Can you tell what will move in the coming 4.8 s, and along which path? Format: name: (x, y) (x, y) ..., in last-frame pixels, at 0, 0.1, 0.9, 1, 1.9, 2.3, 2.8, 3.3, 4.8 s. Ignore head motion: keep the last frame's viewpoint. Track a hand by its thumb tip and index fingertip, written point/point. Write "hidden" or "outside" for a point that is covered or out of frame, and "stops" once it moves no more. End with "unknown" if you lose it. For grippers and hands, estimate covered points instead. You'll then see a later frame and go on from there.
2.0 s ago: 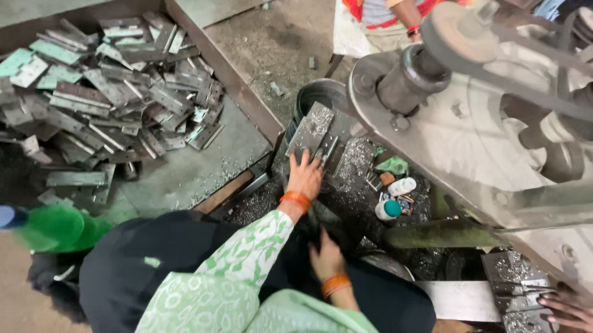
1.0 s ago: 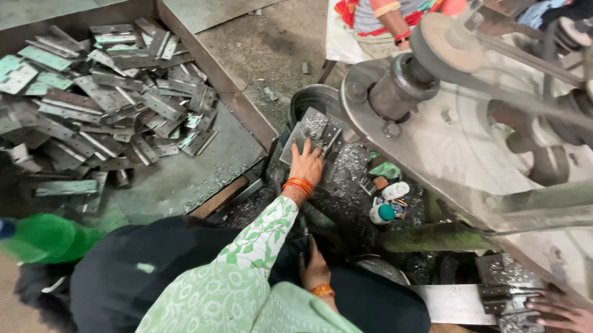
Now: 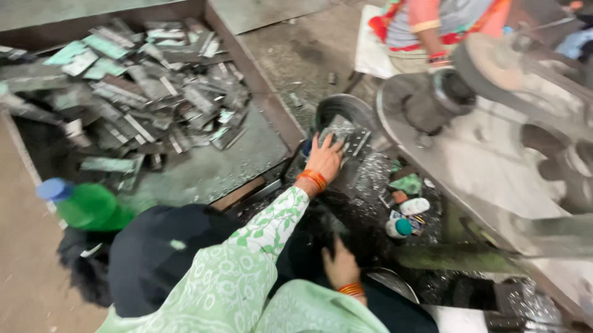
dark grey hinge: hidden hidden (240, 98) (240, 98) (254, 103) (257, 120) (273, 149) stops
dark metal machine lever: (329, 228) (330, 221) (326, 208) (326, 210) (328, 208) (325, 205) (329, 211) (330, 212) (329, 216)
left hand: (337, 158)/(340, 148) (312, 142)/(313, 128) (220, 100)/(216, 91) (219, 97)/(214, 90) (229, 103)/(224, 97) (234, 119)/(226, 108) (250, 152)/(246, 150) (230, 102)/(220, 98) (226, 151)/(209, 145)
right hand: (323, 249)/(336, 233) (333, 240)/(343, 225) (337, 235)/(343, 216) (338, 238)/(343, 219) (341, 239)/(345, 218) (338, 235)/(343, 216) (338, 237)/(344, 219) (340, 242)/(347, 222) (336, 242)/(343, 225)

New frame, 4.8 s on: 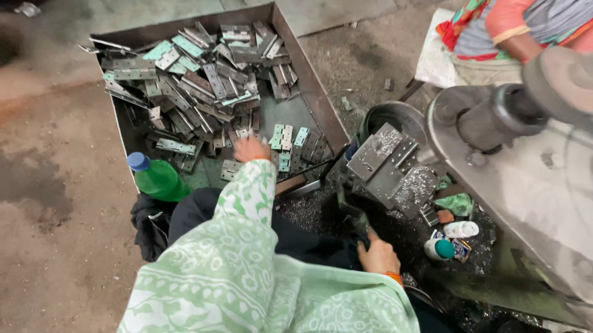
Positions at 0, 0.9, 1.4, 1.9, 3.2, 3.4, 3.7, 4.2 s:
steel hinge: hidden hidden hidden hidden (301, 161) (332, 164) (364, 175) (372, 171)
left hand: (266, 142)/(252, 135) (268, 152)/(251, 146) (264, 155)/(262, 149) (261, 137)/(261, 128) (295, 144)/(293, 120) (324, 155)/(322, 134) (355, 180)/(353, 163) (360, 185)/(360, 179)
right hand: (359, 243)/(368, 228) (354, 244)/(362, 227) (354, 243)/(364, 234) (349, 251)/(360, 234) (345, 252)/(354, 234) (346, 244)/(358, 227) (344, 239)/(356, 223) (346, 236)/(358, 228)

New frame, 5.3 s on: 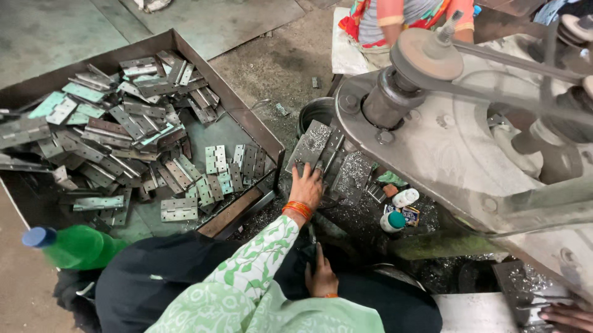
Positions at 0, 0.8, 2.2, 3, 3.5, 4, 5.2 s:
steel hinge: (326, 165) (327, 158) (330, 149) (325, 186) (344, 180) (321, 174) (325, 160)
dark metal machine lever: (314, 238) (314, 234) (319, 230) (325, 219) hidden hidden (314, 239)
left hand: (321, 188)/(318, 180) (318, 180)/(319, 175) (325, 173)/(323, 168) (316, 200)/(317, 190) (312, 183)/(306, 170) (317, 192)/(317, 181) (321, 178)/(321, 173)
right hand: (308, 266)/(322, 243) (310, 263)/(323, 239) (316, 252)/(325, 230) (334, 225)/(344, 212) (361, 194)/(365, 189) (332, 207)/(330, 194) (311, 262)/(323, 238)

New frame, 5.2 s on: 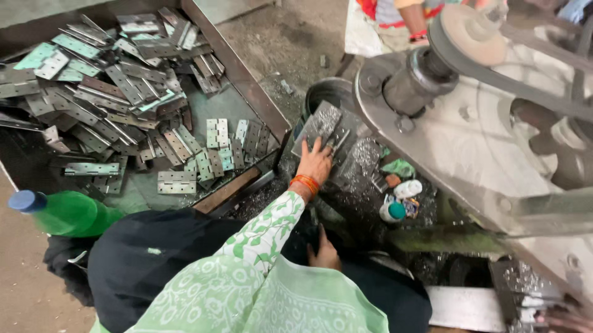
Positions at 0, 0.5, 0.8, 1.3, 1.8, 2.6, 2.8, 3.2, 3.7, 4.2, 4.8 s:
steel hinge: (337, 143) (341, 136) (340, 130) (342, 134) (347, 129) (347, 129) (347, 129) (347, 129) (347, 129) hidden hidden
steel hinge: (208, 165) (208, 165) (208, 165) (208, 165) (209, 160) (204, 143) (236, 125) (325, 157) (330, 147) (336, 146) (339, 141)
dark metal machine lever: (315, 223) (315, 220) (322, 211) (322, 215) (316, 207) (321, 208) (320, 206) (322, 208) (327, 211) (317, 219) (322, 215)
left hand: (328, 162)/(328, 157) (330, 158)/(329, 154) (333, 155)/(332, 151) (330, 154)/(331, 146) (236, 170)/(223, 159) (216, 145)/(215, 138) (233, 128)/(225, 123) (319, 165)/(311, 153) (325, 169)/(323, 163) (326, 168)/(326, 159) (328, 161)/(329, 156)
right hand: (310, 245)/(324, 222) (308, 245)/(321, 225) (319, 235)/(330, 217) (314, 240)/(328, 220) (314, 233)/(326, 214) (318, 235)/(328, 214) (317, 234)/(328, 213) (317, 231)/(327, 212) (319, 228)/(328, 215) (311, 240)/(325, 217) (315, 239)/(326, 215)

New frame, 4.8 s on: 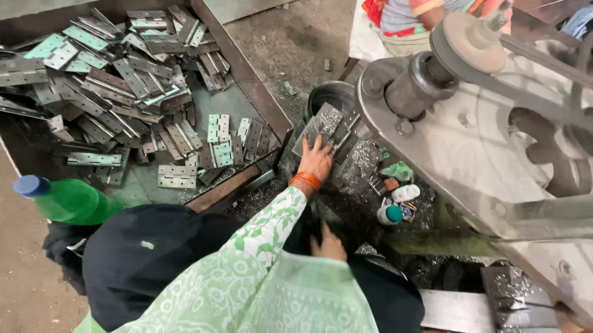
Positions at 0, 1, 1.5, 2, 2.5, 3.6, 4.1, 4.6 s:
steel hinge: (340, 142) (342, 131) (335, 164) (330, 175) (352, 164) (332, 150) (336, 139) (339, 138)
dark metal machine lever: (320, 215) (310, 221) (321, 214) (320, 211) hidden (309, 222) stops
left hand: (328, 161)/(329, 155) (332, 153)/(334, 144) (315, 187)/(318, 176) (317, 186)/(321, 176) (325, 167)/(323, 157) (323, 169)/(323, 161) (325, 162)/(329, 154) (330, 156)/(332, 149)
right hand: (312, 237)/(324, 215) (301, 246)/(316, 224) (313, 234)/(325, 218) (317, 227)/(328, 214) (364, 180)/(372, 170) (302, 241)/(315, 223) (300, 247)/(317, 224) (303, 248)/(318, 225)

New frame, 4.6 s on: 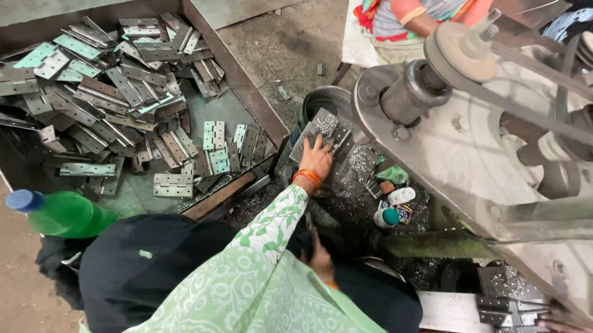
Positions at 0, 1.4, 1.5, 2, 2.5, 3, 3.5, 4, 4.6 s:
green-tinted steel hinge: (218, 161) (225, 152) (223, 152) (221, 129) (325, 159) (328, 155) (333, 153) (337, 141) (339, 139)
dark metal machine lever: (309, 224) (306, 202) (305, 202) (310, 203) (321, 212) (321, 216) (312, 223) (316, 218) (315, 219)
left hand: (328, 158)/(330, 152) (242, 165)/(240, 153) (244, 168)/(241, 157) (226, 134)/(222, 120) (317, 170)/(310, 156) (323, 178)/(323, 170) (322, 169)/(323, 166) (325, 161)/(329, 158) (328, 159)/(327, 157)
right hand: (303, 251)/(317, 228) (315, 231)/(325, 211) (313, 231)/(325, 210) (315, 233)/(326, 212) (313, 234)/(323, 215) (312, 237)/(322, 216) (302, 252)/(319, 228) (310, 247)/(323, 223) (308, 250)/(321, 225)

